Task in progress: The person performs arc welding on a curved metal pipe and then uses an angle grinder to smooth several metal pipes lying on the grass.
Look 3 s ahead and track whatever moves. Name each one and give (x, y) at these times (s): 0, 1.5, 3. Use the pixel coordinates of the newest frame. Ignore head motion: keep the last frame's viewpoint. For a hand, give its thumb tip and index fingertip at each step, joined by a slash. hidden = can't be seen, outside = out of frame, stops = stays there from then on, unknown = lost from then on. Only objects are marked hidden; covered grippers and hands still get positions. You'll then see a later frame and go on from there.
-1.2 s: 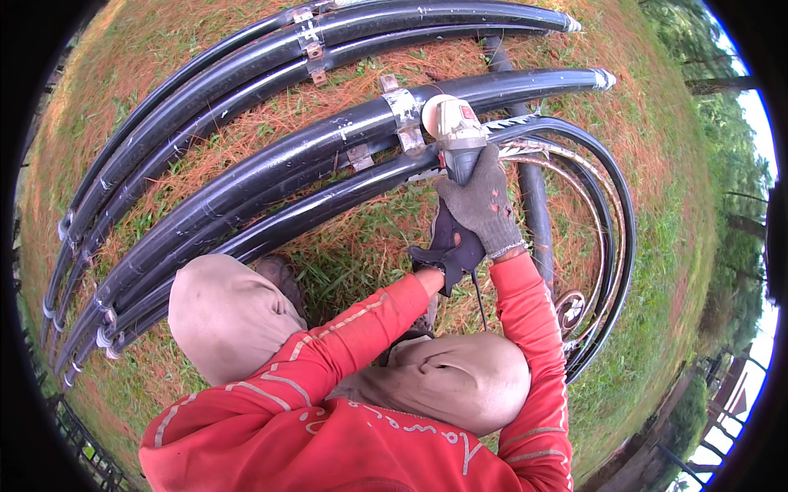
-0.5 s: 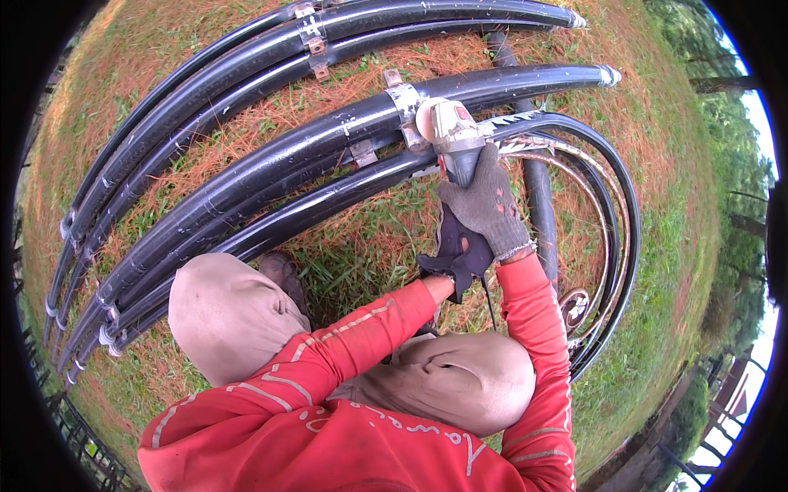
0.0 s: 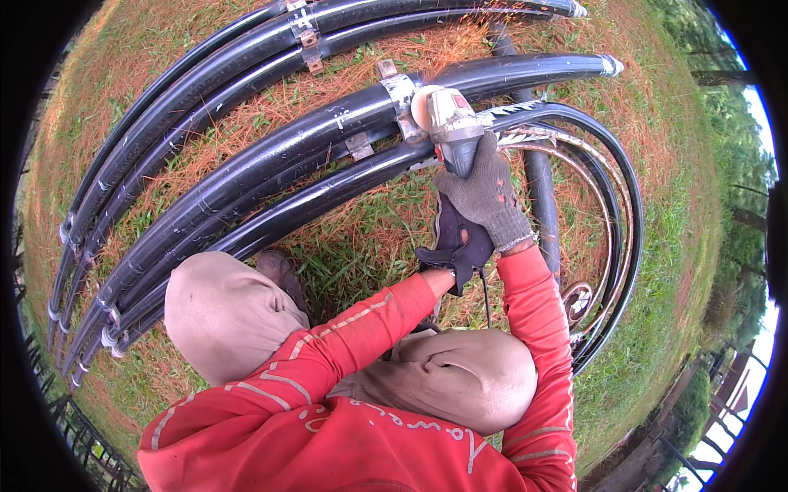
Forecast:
corded angle grinder: (457, 137) (453, 137) (458, 116)
right hand: (444, 174)/(476, 144) (440, 177)/(471, 139) (439, 150)/(475, 123)

